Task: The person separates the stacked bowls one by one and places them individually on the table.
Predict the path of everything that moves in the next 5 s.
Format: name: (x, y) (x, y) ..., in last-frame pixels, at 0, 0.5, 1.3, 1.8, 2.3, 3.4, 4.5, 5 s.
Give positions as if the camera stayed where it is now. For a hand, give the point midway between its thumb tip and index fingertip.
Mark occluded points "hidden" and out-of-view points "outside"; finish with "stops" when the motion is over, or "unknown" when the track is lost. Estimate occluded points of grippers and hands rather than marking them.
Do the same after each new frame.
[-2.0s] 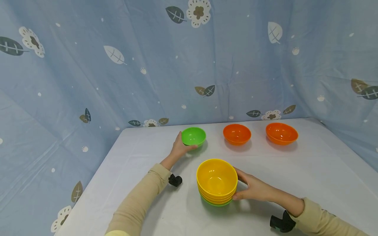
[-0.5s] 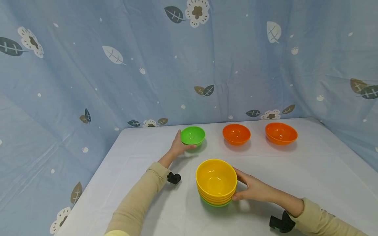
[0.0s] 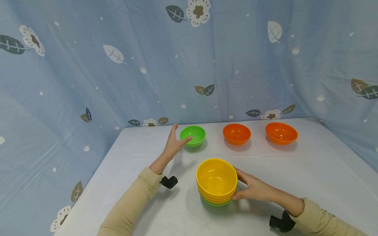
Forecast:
yellow plastic bowl: (217, 178) (217, 178) (217, 178) (217, 178) (217, 177) (212, 169) (179, 141) (165, 132)
left hand: (182, 130) (185, 135) (201, 163) (206, 173) (209, 175) (203, 166) (169, 142) (155, 134)

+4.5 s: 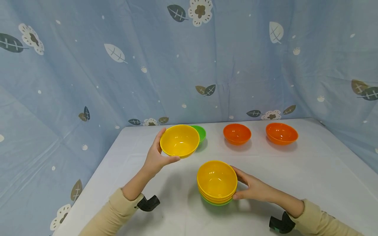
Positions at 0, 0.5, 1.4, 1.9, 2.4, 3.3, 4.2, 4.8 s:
yellow plastic bowl: (180, 141) (165, 132) (156, 124) (156, 126) (155, 129) (158, 137) stops
left hand: (170, 142) (156, 133) (148, 125) (147, 125) (148, 128) (150, 135) (147, 139) (144, 138)

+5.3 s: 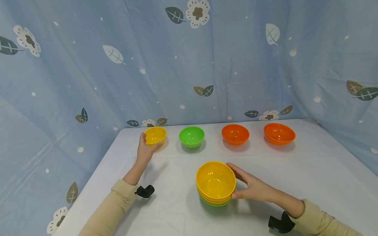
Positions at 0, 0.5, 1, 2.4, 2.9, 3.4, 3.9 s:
yellow plastic bowl: (216, 181) (216, 181) (216, 181) (215, 181) (216, 180) (216, 175) (224, 166)
left hand: (149, 137) (158, 141) (178, 152) (205, 181) stops
right hand: (229, 180) (226, 179) (224, 178) (220, 180) (220, 179) (221, 175) (228, 166)

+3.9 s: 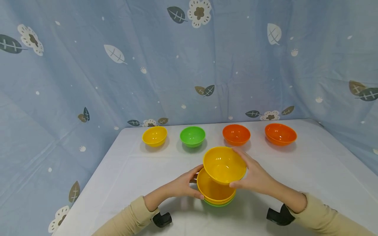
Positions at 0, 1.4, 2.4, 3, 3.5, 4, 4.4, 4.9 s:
yellow plastic bowl: (224, 166) (259, 157) (285, 157) (294, 162) (297, 167) (299, 171) (299, 174) (300, 176)
right hand: (229, 166) (264, 158) (292, 159) (302, 164) (305, 168) (307, 171) (309, 177) (309, 179)

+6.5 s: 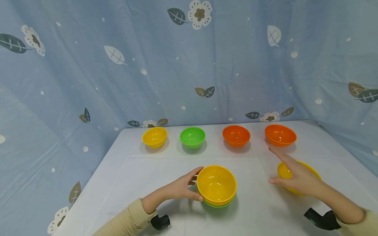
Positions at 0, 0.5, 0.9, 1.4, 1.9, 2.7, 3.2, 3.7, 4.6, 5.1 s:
yellow plastic bowl: (217, 184) (217, 184) (217, 184) (217, 184) (217, 184) (216, 183) (217, 182) (223, 173) (247, 163) (250, 167)
right hand: (269, 162) (255, 167) (241, 173) (227, 179) (222, 182) (219, 184) (220, 182) (227, 173) (251, 163) (255, 169)

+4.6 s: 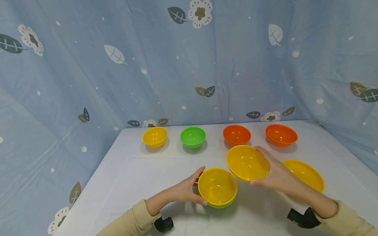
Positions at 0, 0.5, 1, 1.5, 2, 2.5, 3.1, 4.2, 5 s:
yellow plastic bowl: (248, 164) (251, 168) (251, 172) stops
right hand: (252, 164) (256, 169) (255, 173) (254, 176) (252, 176) (252, 177) (246, 176) (226, 186) (224, 187)

